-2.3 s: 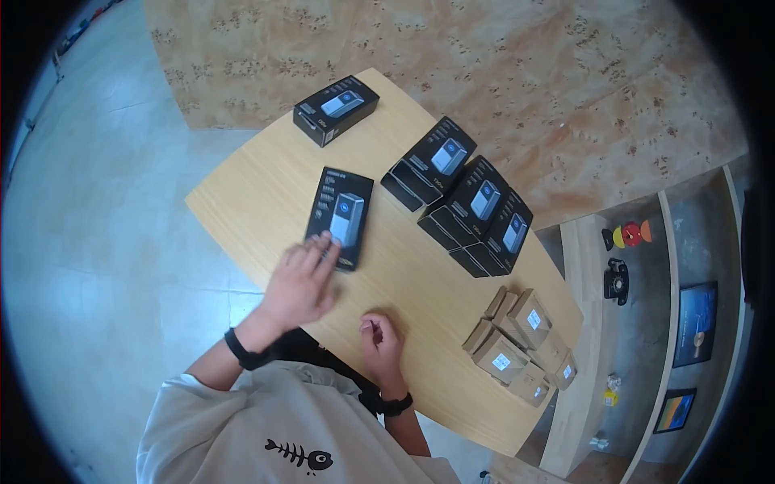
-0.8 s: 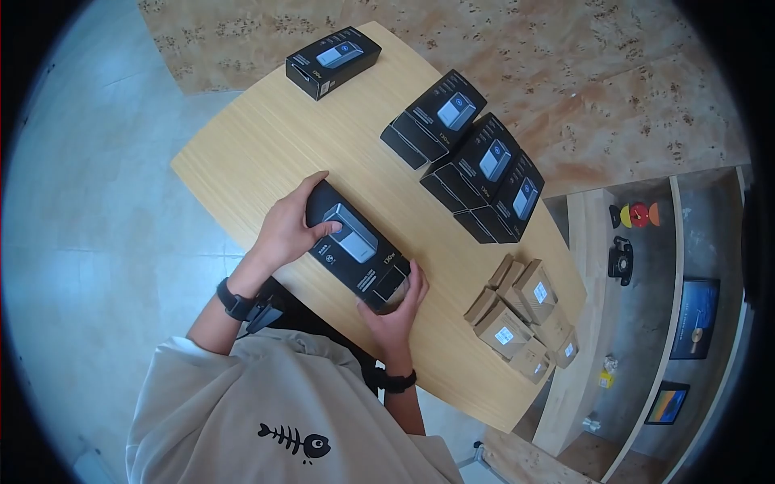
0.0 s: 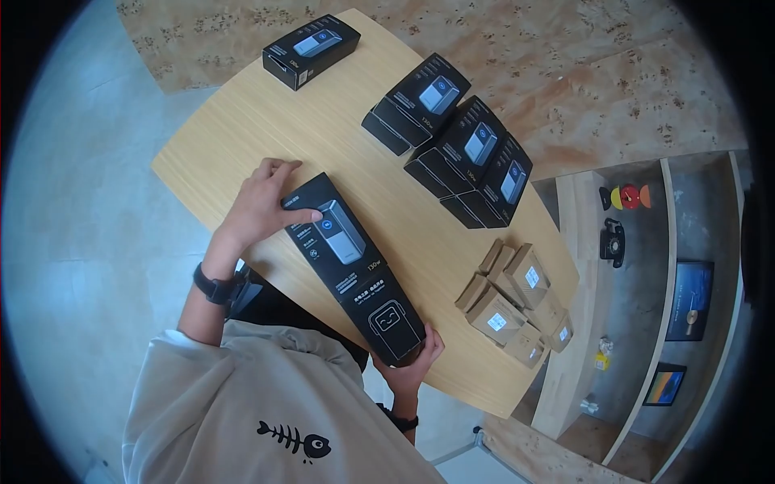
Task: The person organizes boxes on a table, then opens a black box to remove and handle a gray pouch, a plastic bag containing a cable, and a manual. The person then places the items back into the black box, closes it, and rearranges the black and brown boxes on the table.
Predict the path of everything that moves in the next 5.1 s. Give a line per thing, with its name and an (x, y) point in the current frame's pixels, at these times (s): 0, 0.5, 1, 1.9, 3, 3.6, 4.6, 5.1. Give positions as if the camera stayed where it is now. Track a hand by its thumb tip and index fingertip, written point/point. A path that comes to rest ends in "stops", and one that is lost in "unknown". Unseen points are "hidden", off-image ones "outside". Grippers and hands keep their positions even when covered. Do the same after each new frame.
black printed box sleeve: (333, 234) (329, 208) (283, 157) (295, 183) (306, 188) stops
black hinged-lid box: (384, 315) (385, 301) (377, 283) (382, 272) (383, 269) (382, 270) (391, 268) (396, 276)
left hand: (313, 219)/(298, 160) (384, 285)/(394, 245) (328, 217)/(334, 175) (290, 203)/(267, 159) (353, 304)/(347, 260) (352, 295)/(347, 256) (361, 308)/(380, 261) (343, 288)/(368, 253)
right hand: (372, 350)/(428, 324) (370, 337)/(428, 311) (372, 327)/(426, 300) (410, 303)/(408, 294) (400, 313)/(386, 301) (399, 312)/(384, 302) (373, 311)/(382, 285) (406, 309)/(412, 298)

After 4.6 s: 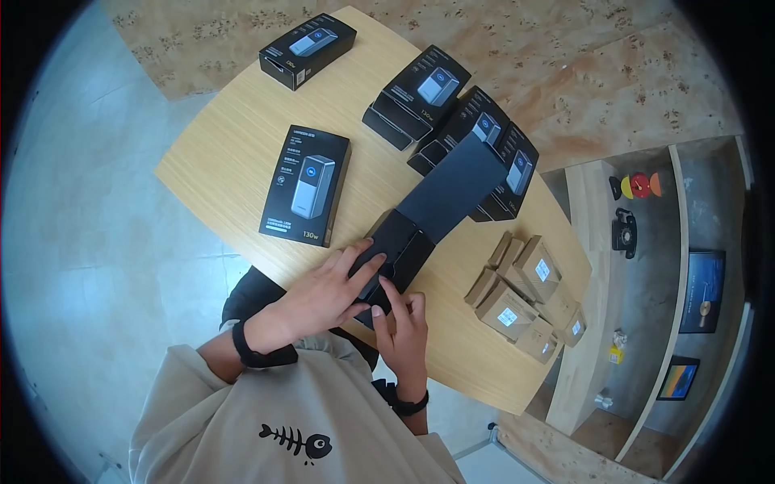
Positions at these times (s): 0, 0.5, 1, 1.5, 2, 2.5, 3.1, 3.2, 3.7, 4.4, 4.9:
black hinged-lid box: (390, 263) (395, 270) (393, 270) (389, 269) (386, 267) (390, 269) (395, 277) (393, 279) (411, 264) stops
dark gray fabric pouch: hidden (392, 268) (392, 268) (392, 268) (390, 266) (394, 263) (433, 277) (429, 279) (400, 281) (399, 294) (400, 301)
left hand: (365, 305)/(382, 256) (346, 285)/(369, 248) (357, 295)/(366, 257) (352, 323)/(369, 239) (352, 320)/(359, 233) (358, 322)/(357, 247) (360, 317)/(355, 247) (359, 310)/(356, 248) (376, 294)/(386, 255) (371, 285)/(386, 267) (375, 291)/(391, 277)
right hand: (378, 308)/(385, 281) (411, 305)/(417, 293) (412, 308)/(420, 303) (406, 295)/(423, 281) (386, 284)/(410, 255) (384, 281)/(395, 268) (427, 297)/(440, 283) (422, 299)/(437, 287) (408, 305)/(422, 293) (426, 309)/(437, 308) (413, 322)/(417, 298)

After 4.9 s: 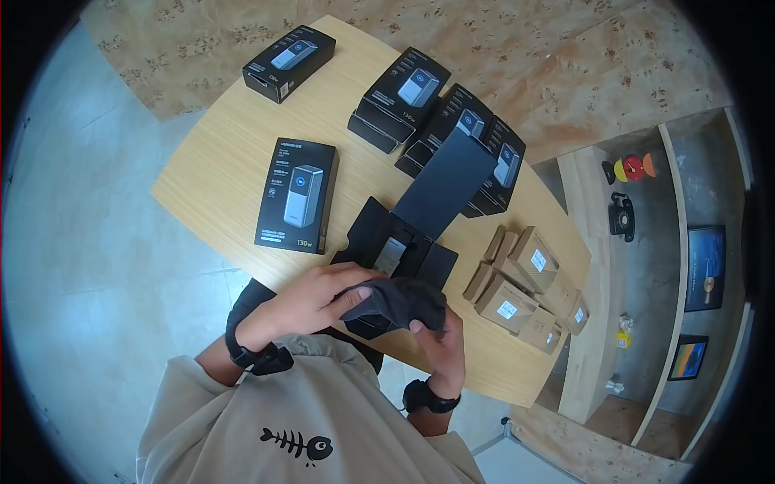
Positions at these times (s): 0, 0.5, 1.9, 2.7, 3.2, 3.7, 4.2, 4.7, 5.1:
dark gray fabric pouch: (395, 301) (389, 310) (387, 273) (439, 293) (441, 274) stops
small clear plastic bag: hidden hidden (478, 278) (494, 255) (481, 249) (493, 228) (492, 203) (481, 220) (482, 222)
coiled black cable: hidden hidden (478, 283) (494, 257) (479, 252) (489, 233) hidden hidden hidden
left hand: (368, 293)/(383, 278) (369, 298)/(386, 285) (355, 268)/(365, 257) (419, 257)/(437, 215) (481, 233)/(490, 228) (471, 217)/(477, 208) (476, 229)/(460, 207) (481, 262)/(475, 227) (471, 234)/(463, 220)
right hand: (410, 320)/(412, 297) (402, 333)/(404, 315) (490, 312)/(492, 296) (507, 267)/(516, 255) (491, 258)/(507, 242) (504, 232)/(523, 212) (503, 228)/(520, 217) (492, 224)/(506, 215) (488, 229)/(504, 223)

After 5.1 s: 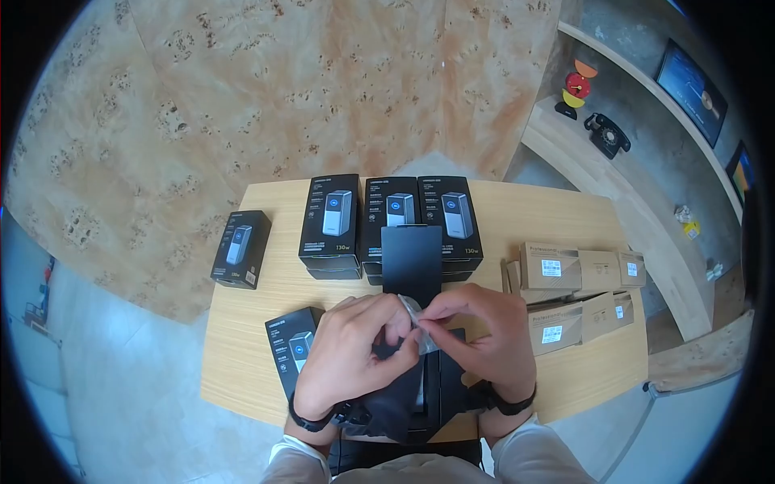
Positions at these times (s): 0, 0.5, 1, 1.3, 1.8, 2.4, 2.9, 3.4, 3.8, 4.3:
small clear plastic bag: (414, 324) (406, 318) (402, 310) (399, 305) (433, 330) (398, 303) (399, 301) (398, 298) (387, 290) (407, 309)
coiled black cable: hidden (409, 319) (403, 310) (415, 318) (436, 332) (455, 285) (491, 268) (541, 254) (563, 257) (515, 283)
left hand: (415, 337)/(396, 334) (396, 330)/(380, 328) (393, 324)/(376, 326) (417, 339)/(404, 337) (431, 347)/(447, 266) (391, 323)/(396, 254) (394, 320)/(395, 254) (391, 325)/(394, 260) (383, 316)/(382, 258) (447, 346)/(416, 303)
right hand: (425, 325)/(431, 313) (427, 313)/(430, 301) (428, 315)/(419, 299) (416, 336)/(415, 312) (429, 345)/(417, 313) (487, 272)/(460, 270) (536, 253)/(494, 257) (578, 255)/(539, 239) (598, 266)/(565, 246) (559, 268)/(516, 260)

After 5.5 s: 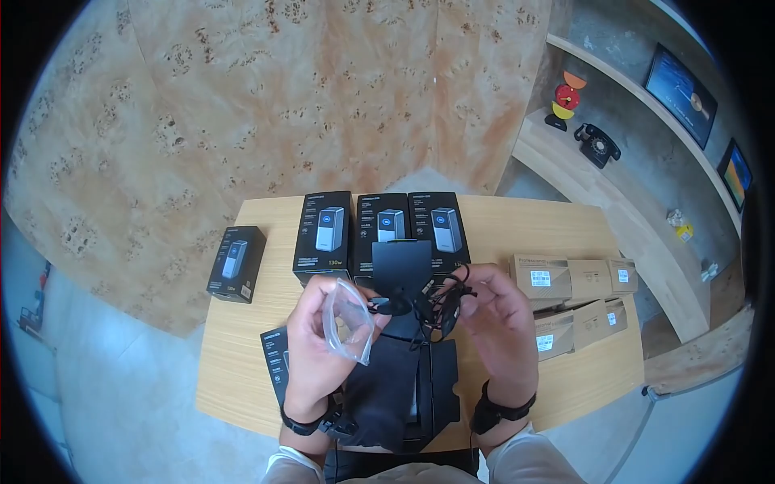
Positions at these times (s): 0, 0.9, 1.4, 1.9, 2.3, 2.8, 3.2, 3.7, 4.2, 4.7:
small clear plastic bag: (348, 322) (352, 323) (369, 341) (353, 320) (373, 319) (395, 316) (389, 314) (394, 319) stops
coiled black cable: (438, 304) (403, 330) (410, 321) (418, 315) (458, 297) (453, 293) (420, 305) (411, 309) (400, 314) (394, 324)
left hand: (379, 320)/(356, 300) (394, 327)/(369, 255) (403, 340)/(395, 272) (388, 329)/(370, 285) (411, 354)/(377, 284) (424, 345)/(395, 285) (410, 336)/(388, 287) (411, 338)/(395, 290) (416, 334)/(392, 259) (408, 334)/(399, 260)
right hand: (463, 300)/(451, 276) (410, 341)/(415, 277) (409, 337)/(413, 279) (421, 321)/(429, 291) (468, 297)/(473, 258) (459, 307)/(477, 266) (420, 322)/(435, 283) (407, 323)/(424, 294) (403, 325)/(408, 299) (398, 338)/(401, 318)

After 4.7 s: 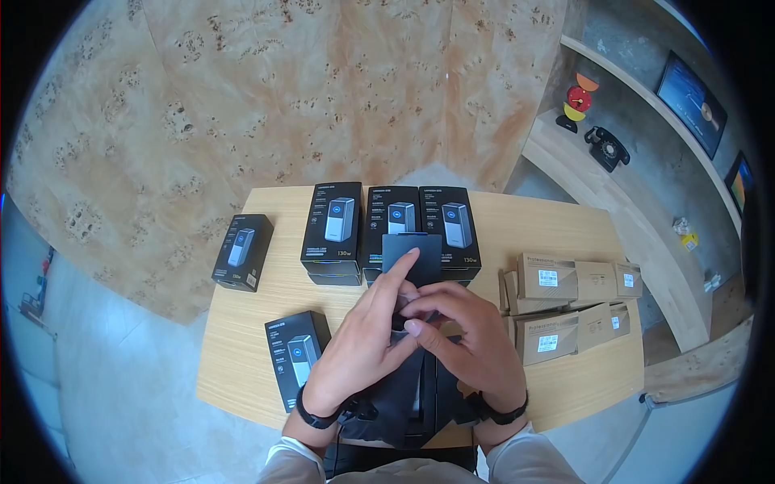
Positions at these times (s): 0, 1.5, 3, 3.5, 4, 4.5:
small clear plastic bag: (409, 312) (425, 328) (408, 331) (402, 343) (398, 423) (421, 449)
coiled black cable: (404, 317) (425, 335) (410, 337) (404, 348) (414, 405) (422, 452)
left hand: (418, 328)/(413, 252) (407, 324)/(402, 290) (413, 330)/(410, 316) (387, 338)/(382, 326) (386, 411)/(387, 405) (347, 462)/(340, 458)
right hand: (409, 331)/(412, 311) (447, 311)/(449, 301) (426, 328)/(435, 317) (419, 337)/(427, 331) (418, 427)/(424, 415) (441, 448)/(447, 443)

